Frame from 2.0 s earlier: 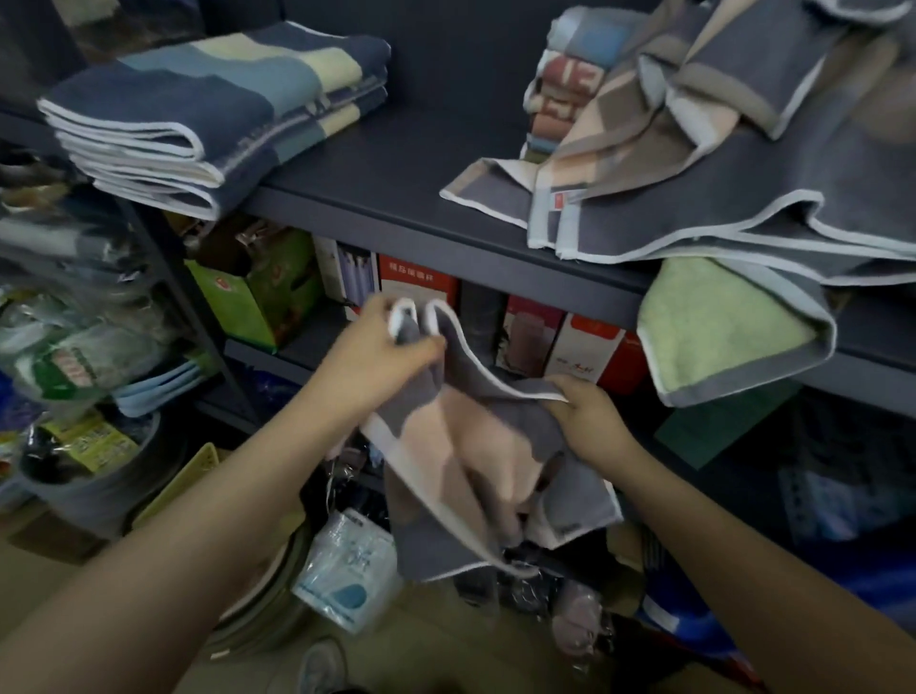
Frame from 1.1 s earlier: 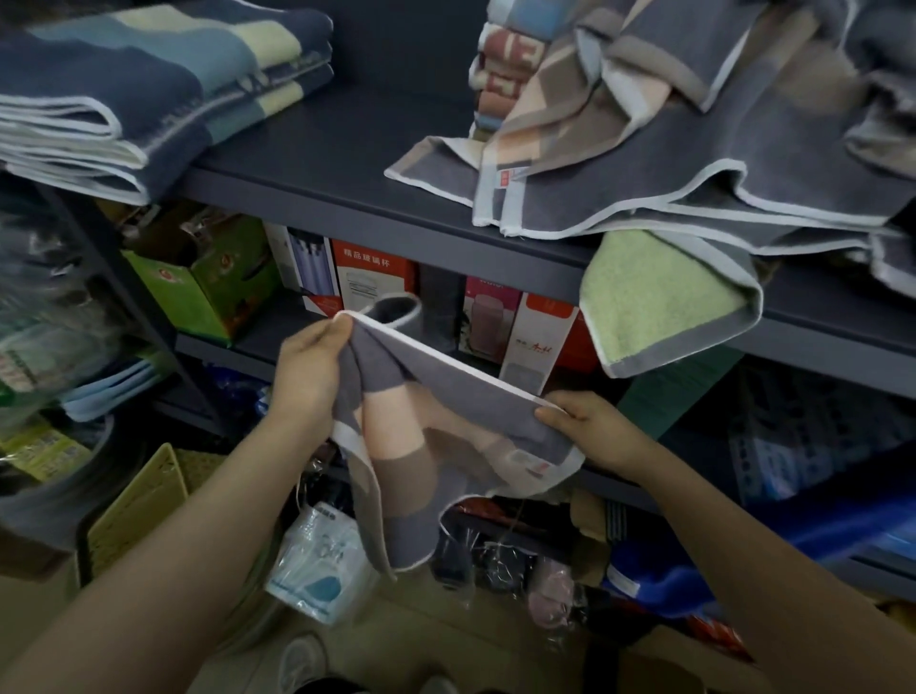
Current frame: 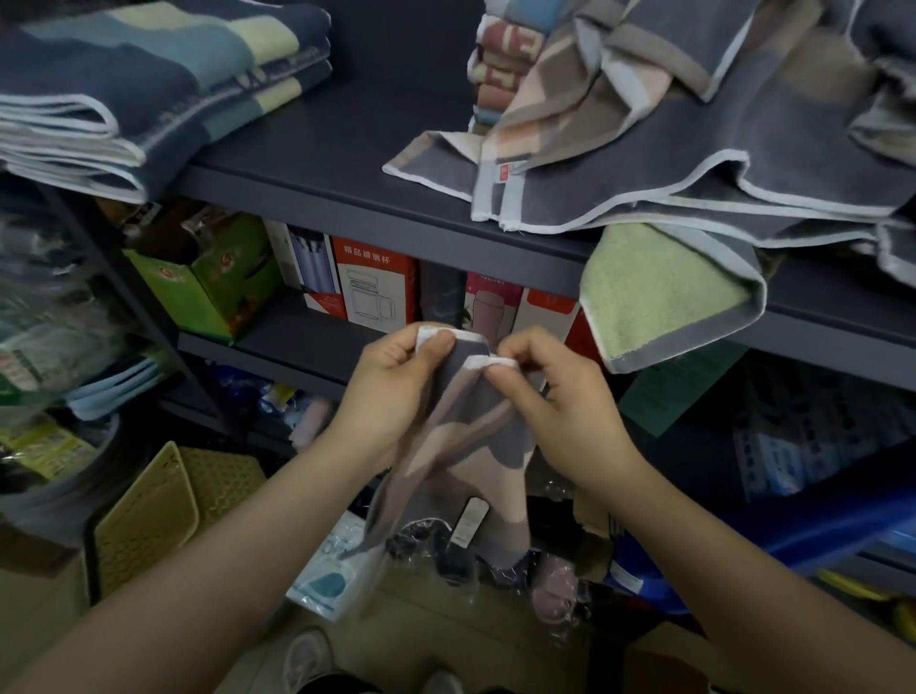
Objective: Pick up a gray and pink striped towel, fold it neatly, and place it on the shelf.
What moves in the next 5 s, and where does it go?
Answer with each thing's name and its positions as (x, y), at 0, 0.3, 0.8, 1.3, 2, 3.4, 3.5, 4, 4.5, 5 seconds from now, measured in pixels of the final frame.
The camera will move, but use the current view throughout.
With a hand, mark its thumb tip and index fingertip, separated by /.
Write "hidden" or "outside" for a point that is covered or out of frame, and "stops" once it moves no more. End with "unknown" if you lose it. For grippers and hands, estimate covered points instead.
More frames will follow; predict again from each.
gray and pink striped towel: (461, 451) (461, 471) (468, 470) (453, 462) (412, 476) (449, 456) (450, 457) (404, 457) (409, 470) (424, 458)
left hand: (448, 334)/(478, 336) (450, 336)/(478, 340) (483, 362)/(497, 373) (447, 340)/(456, 369) (457, 399)/(436, 413) (383, 444)/(371, 389) (383, 445)/(375, 385) (276, 348)/(281, 388) (397, 336)/(406, 350) (387, 344)/(404, 341)
right hand: (486, 367)/(493, 372) (472, 358)/(470, 368) (475, 368)/(492, 384) (470, 415)/(487, 423) (459, 405)/(462, 405) (582, 383)/(585, 396) (586, 384)/(590, 398) (547, 401)/(551, 394) (439, 392)/(420, 371) (438, 392)/(427, 396)

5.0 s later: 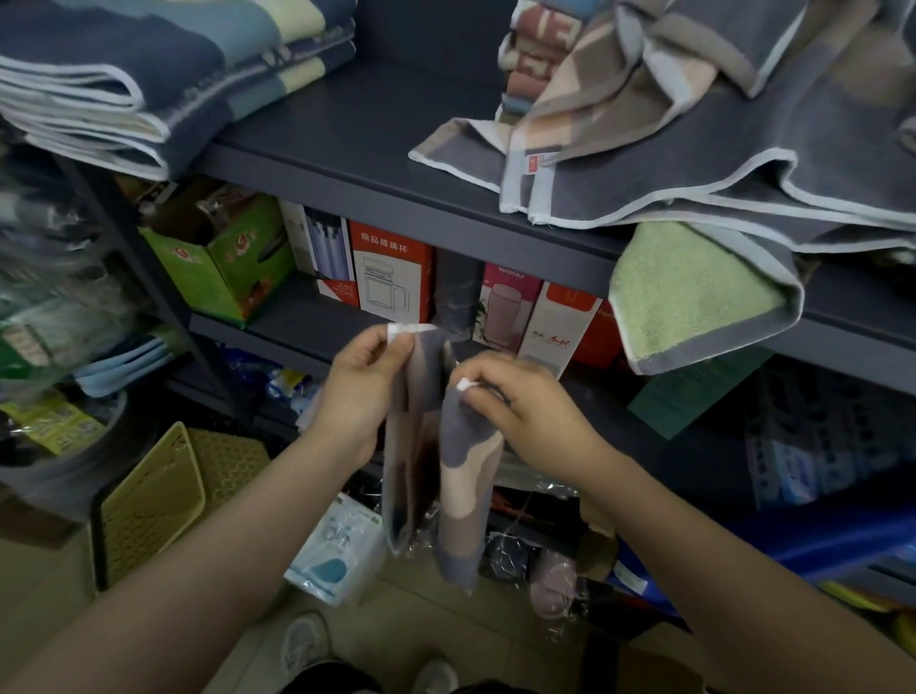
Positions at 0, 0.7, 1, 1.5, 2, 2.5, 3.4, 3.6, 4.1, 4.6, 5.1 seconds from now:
gray and pink striped towel: (441, 451) (460, 446) (445, 446) (331, 399) (288, 344) (223, 322) (192, 146) (199, 108) (129, 35) (222, 127) (241, 104)
left hand: (406, 334)/(424, 332) (448, 343)/(483, 337) (450, 348)/(473, 333) (271, 276)/(291, 266) (169, 203)/(187, 204) (80, 158)/(96, 159) outside outside outside outside outside
right hand: (459, 385)/(447, 388) (448, 343)/(469, 351) (457, 341)/(465, 340) (373, 382)/(389, 382) (339, 281)/(339, 259) (187, 213)/(199, 215) outside outside outside outside outside/(353, 1)

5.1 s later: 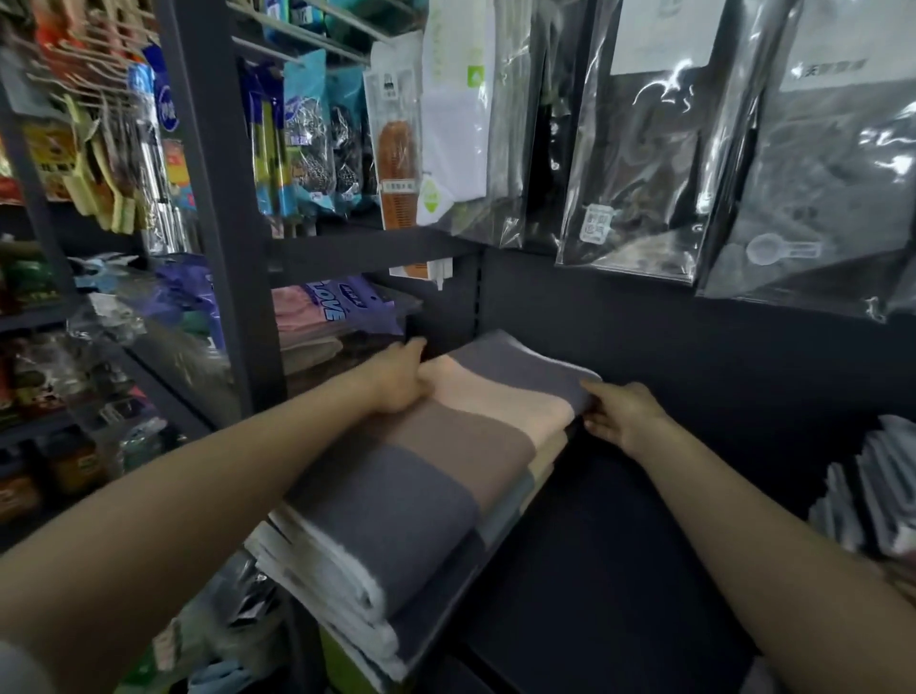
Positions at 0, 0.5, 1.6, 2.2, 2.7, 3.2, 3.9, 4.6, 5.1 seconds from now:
gray and pink striped towel: (444, 451) (442, 429) (426, 444) (422, 437) stops
left hand: (432, 377)/(428, 333) (467, 521)/(475, 430) (270, 454)/(272, 477) (325, 617)/(332, 465) (291, 629)/(330, 510) outside unknown
right hand: (577, 378)/(580, 388) (554, 391)/(567, 387) (360, 582)/(406, 550) (315, 588)/(375, 513) (489, 657)/(533, 581) outside unknown

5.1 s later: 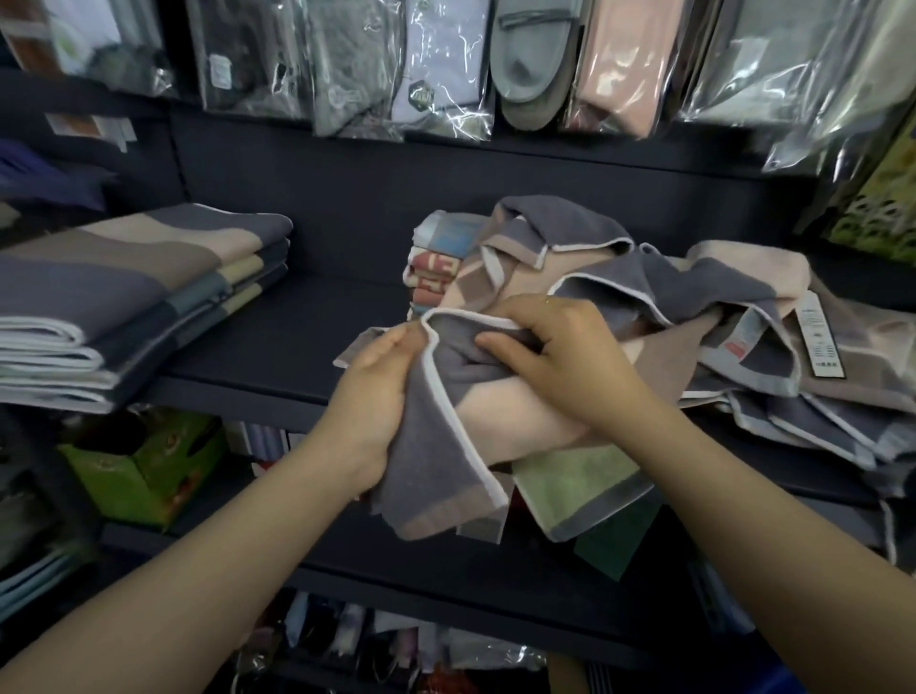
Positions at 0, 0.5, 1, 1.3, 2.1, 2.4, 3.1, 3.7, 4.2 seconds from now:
gray and pink striped towel: (587, 365) (366, 449) (111, 536) (88, 495) (203, 631) (164, 636) (185, 635) (178, 651) (241, 600)
left hand: (429, 325)/(458, 334) (165, 323)/(176, 345) (190, 405)/(169, 385) (104, 340)/(120, 345) (210, 572)/(231, 496) (199, 525)/(174, 553) (206, 521)/(211, 521) (203, 570)/(216, 533) (198, 549)/(208, 531)
right hand: (482, 332)/(494, 346) (331, 380)/(354, 390) (157, 390)/(180, 413) (206, 383)/(190, 388) (207, 518)/(217, 528) (233, 536)/(226, 535) (263, 550)/(277, 519) (245, 545)/(240, 565) (307, 516)/(303, 503)

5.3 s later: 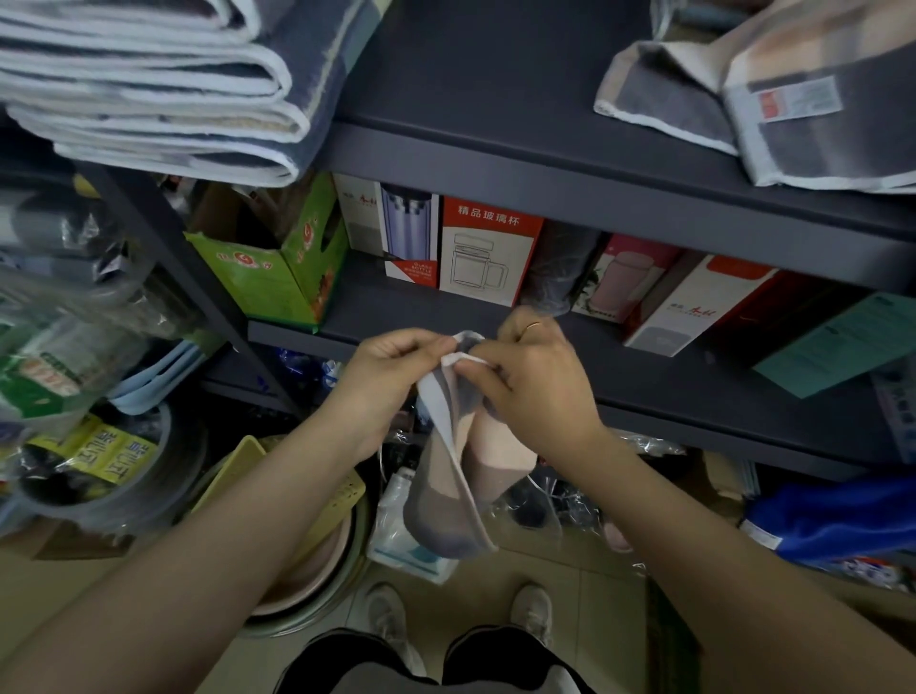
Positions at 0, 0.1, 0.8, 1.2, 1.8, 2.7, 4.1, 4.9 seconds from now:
gray and pink striped towel: (461, 451) (462, 450) (476, 440) (464, 450) (451, 437) (409, 398) (413, 457) (515, 399)
left hand: (450, 342)/(459, 352) (451, 336)/(463, 346) (444, 332)/(464, 353) (468, 362)/(477, 357) (415, 344)/(432, 358) (347, 305)/(353, 302) (465, 319)/(446, 272) (435, 406)/(417, 374)
right hand: (457, 354)/(470, 363) (458, 356)/(453, 359) (447, 372)/(454, 368) (451, 368)/(471, 367) (462, 373)/(466, 369) (506, 452)/(499, 433) (453, 335)/(459, 343) (603, 235)/(588, 246)

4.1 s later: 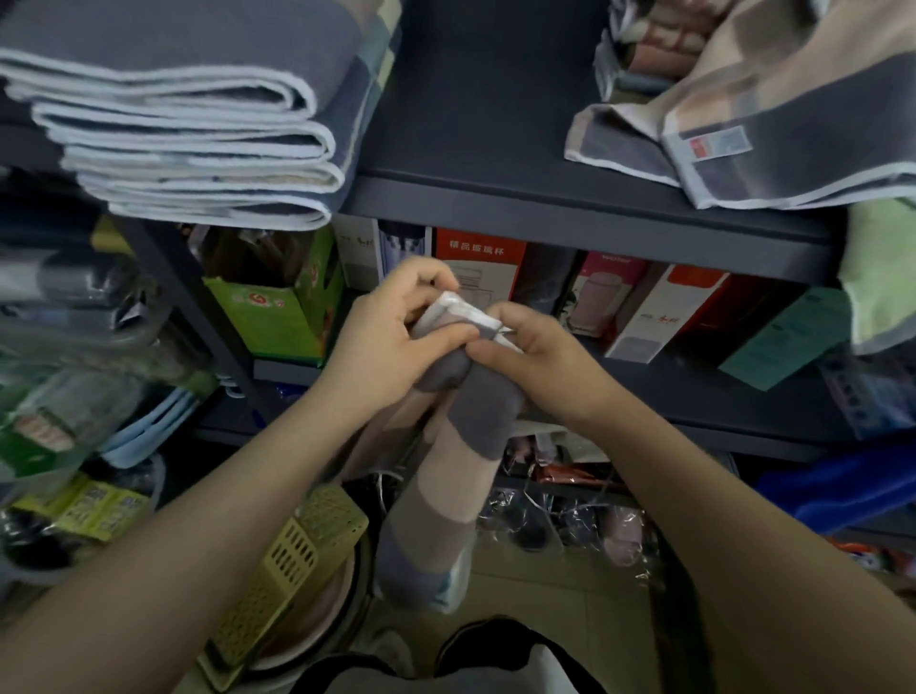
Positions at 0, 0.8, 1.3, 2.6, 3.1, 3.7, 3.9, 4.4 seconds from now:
gray and pink striped towel: (444, 451) (522, 398) (558, 424) (619, 503) (640, 465) (646, 507) (645, 494) (598, 486)
left hand: (480, 327)/(463, 288) (447, 417)/(430, 388) (472, 470)/(429, 473) (588, 358)/(595, 360) (591, 352)/(625, 351) (621, 366)/(649, 362) (605, 364)/(635, 360) (575, 330)/(599, 337)
right hand: (466, 344)/(473, 350) (585, 252)/(575, 261) (612, 273)/(622, 285) (635, 358)/(623, 329) (648, 379)/(641, 383) (634, 364)/(614, 364) (643, 366)/(634, 364) (638, 397)/(635, 360)

